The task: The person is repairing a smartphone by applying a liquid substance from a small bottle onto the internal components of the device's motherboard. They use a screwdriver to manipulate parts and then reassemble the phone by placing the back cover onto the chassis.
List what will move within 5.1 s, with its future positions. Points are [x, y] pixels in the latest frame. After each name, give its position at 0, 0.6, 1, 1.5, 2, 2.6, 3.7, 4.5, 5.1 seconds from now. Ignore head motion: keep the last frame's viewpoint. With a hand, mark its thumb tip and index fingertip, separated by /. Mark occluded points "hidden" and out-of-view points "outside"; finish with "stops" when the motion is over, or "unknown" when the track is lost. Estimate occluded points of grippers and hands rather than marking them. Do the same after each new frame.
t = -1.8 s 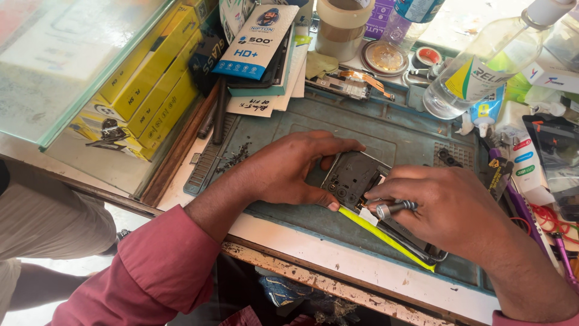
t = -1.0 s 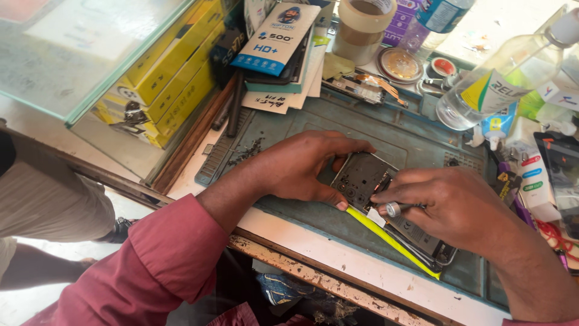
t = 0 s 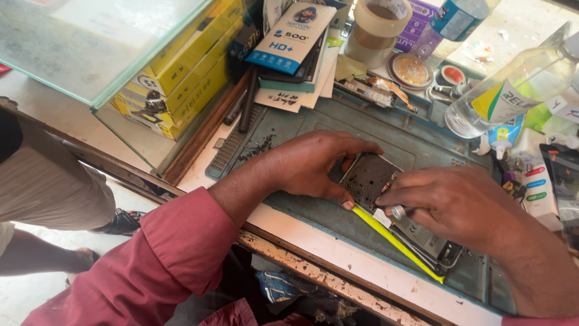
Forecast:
opened smartphone: [399, 214] [399, 215] [408, 217] stops
small grey screwdriver: [400, 212] [406, 212] [455, 195] [484, 167] [454, 168] [417, 158] [423, 164] stops
left hand: [345, 208]/[381, 148] [344, 207]/[383, 146] [347, 207]/[388, 141] [355, 211]/[390, 146] [361, 211]/[389, 144] [366, 210]/[390, 144] [372, 213]/[393, 157] [370, 212]/[391, 154] [368, 216]/[396, 156]
right hand: [415, 215]/[381, 197] [417, 222]/[384, 198] [443, 202]/[424, 183] [468, 179]/[469, 157] [441, 180]/[434, 154] [415, 170]/[414, 147] [443, 282]/[460, 213] [416, 261]/[450, 201] [414, 263]/[445, 198]

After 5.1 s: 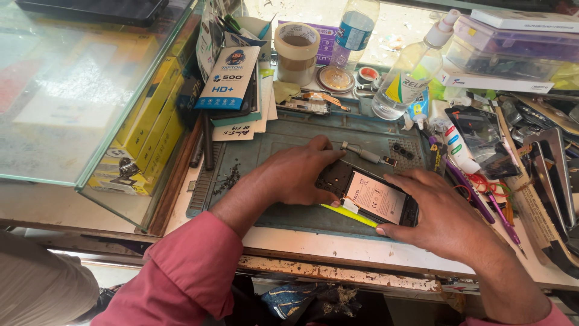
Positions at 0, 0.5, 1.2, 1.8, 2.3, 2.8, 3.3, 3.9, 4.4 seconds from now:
opened smartphone: [366, 194] [370, 193] [368, 199] [370, 199] [370, 195] [368, 188] [367, 183] [370, 192] [392, 193]
small piece of white tape: [350, 206] [349, 208] [347, 211] [348, 211] [348, 206] [344, 202] [338, 194] [342, 197] [370, 183]
left hand: [334, 206]/[341, 152] [330, 211]/[345, 150] [337, 169]/[336, 164] [338, 163]/[336, 158] [337, 157]/[332, 157] [331, 153]/[329, 150] [328, 140]/[336, 137] [331, 157]/[341, 169] [345, 160]/[354, 154]
right hand: [380, 232]/[387, 173] [384, 227]/[392, 173] [394, 204]/[392, 190] [408, 194]/[406, 196] [414, 190]/[405, 183] [412, 200]/[410, 174] [417, 202]/[415, 175] [422, 205]/[418, 179] [439, 210]/[436, 190]

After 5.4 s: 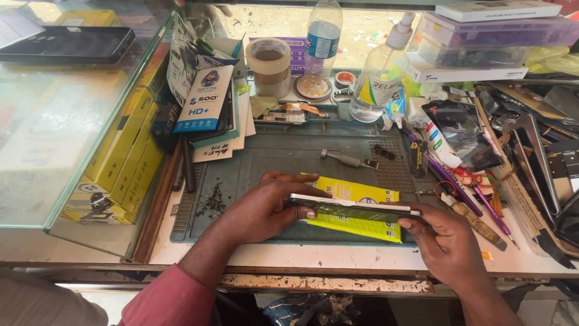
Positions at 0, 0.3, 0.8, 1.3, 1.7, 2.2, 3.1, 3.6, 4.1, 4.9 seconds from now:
opened smartphone: [355, 207] [353, 209] [354, 210] [350, 209] [347, 210] [337, 206] [347, 195] [352, 203] [351, 209] [345, 217]
left hand: [316, 215]/[328, 191] [319, 210]/[338, 191] [321, 212]/[339, 196] [319, 210]/[336, 196] [320, 211]/[336, 195] [314, 212]/[328, 185] [315, 205]/[323, 178] [325, 215]/[341, 182] [341, 221]/[359, 188] [345, 224]/[355, 209]
right hand: [405, 222]/[398, 205] [402, 223]/[396, 206] [392, 222]/[386, 192] [379, 227]/[376, 191] [347, 211]/[347, 200] [345, 213]/[339, 192] [374, 200]/[371, 175] [384, 207]/[384, 186] [373, 218]/[375, 194] [368, 225]/[370, 201]

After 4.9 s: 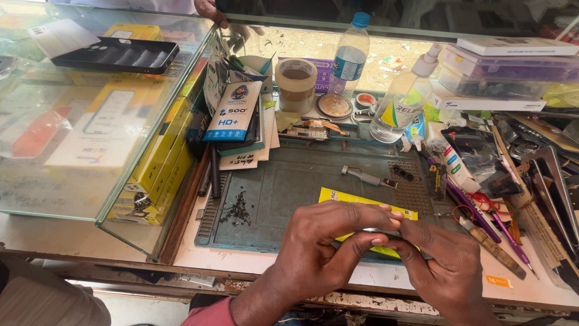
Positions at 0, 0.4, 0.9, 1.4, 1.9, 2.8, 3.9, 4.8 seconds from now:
opened smartphone: [375, 231] [363, 231] [354, 231] [349, 227] [349, 224] [359, 224] [370, 221] [366, 228]
small piece of white tape: hidden hidden [369, 231] [362, 225] [362, 221] [363, 221] [371, 219] [347, 246]
left hand: [381, 236]/[393, 222] [370, 249]/[383, 203] [343, 232]/[358, 221] [336, 225]/[344, 218] [331, 221]/[338, 215] [330, 218]/[337, 211] [341, 213]/[349, 197] [327, 204]/[317, 169]
right hand: [393, 240]/[397, 217] [388, 241]/[387, 218] [374, 242]/[373, 217] [363, 242]/[364, 207] [372, 244]/[370, 210] [384, 238]/[384, 213] [413, 242]/[411, 218] [455, 266]/[452, 211]

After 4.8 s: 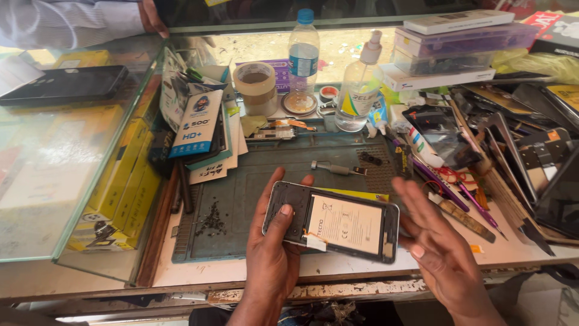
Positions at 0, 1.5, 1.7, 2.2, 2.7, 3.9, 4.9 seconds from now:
opened smartphone: [332, 222] [353, 247] [356, 240] [349, 225] [348, 227] [329, 207] [344, 200]
small piece of white tape: [316, 243] [332, 263] hidden hidden hidden [315, 222] [326, 220]
left hand: [288, 205]/[279, 172] [317, 222]/[320, 180] [321, 232]/[324, 182] [330, 227]/[324, 212] [323, 226]/[316, 215] [288, 191]/[288, 187] [288, 172]/[308, 176]
right hand: [419, 246]/[410, 192] [384, 237]/[370, 241] [388, 244]/[380, 235] [366, 240]/[359, 213] [370, 253]/[363, 210] [394, 235]/[381, 209] [390, 219]/[396, 171]

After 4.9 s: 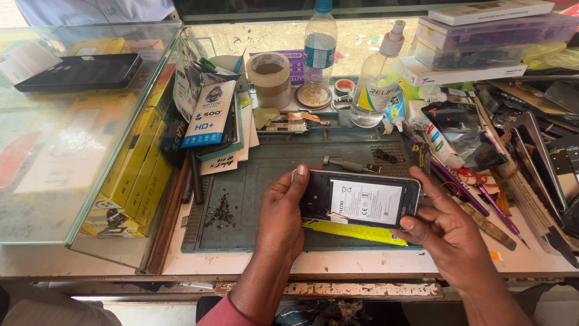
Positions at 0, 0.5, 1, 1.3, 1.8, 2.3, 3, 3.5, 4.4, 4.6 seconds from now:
opened smartphone: [358, 199] [364, 198] [363, 203] [358, 202] [363, 207] [366, 213] [348, 215] [340, 211] stops
small piece of white tape: [338, 218] [349, 218] [352, 224] [344, 220] [362, 211] [364, 212] [342, 231] [343, 234] [343, 238] [346, 240]
left hand: [302, 168]/[322, 173] [311, 178]/[327, 164] [304, 175]/[327, 181] [298, 172]/[321, 176] [296, 186]/[320, 165] [333, 209]/[330, 200] [288, 201]/[301, 160] [310, 198]/[301, 162] [317, 200]/[303, 164] [316, 199]/[303, 163]
right hand: [406, 221]/[414, 171] [419, 220]/[422, 174] [424, 223]/[423, 180] [410, 238]/[415, 183] [420, 231]/[397, 198] [400, 232]/[391, 207] [396, 235]/[378, 217] [352, 244]/[346, 217] [349, 242]/[350, 229] [357, 244]/[354, 234]

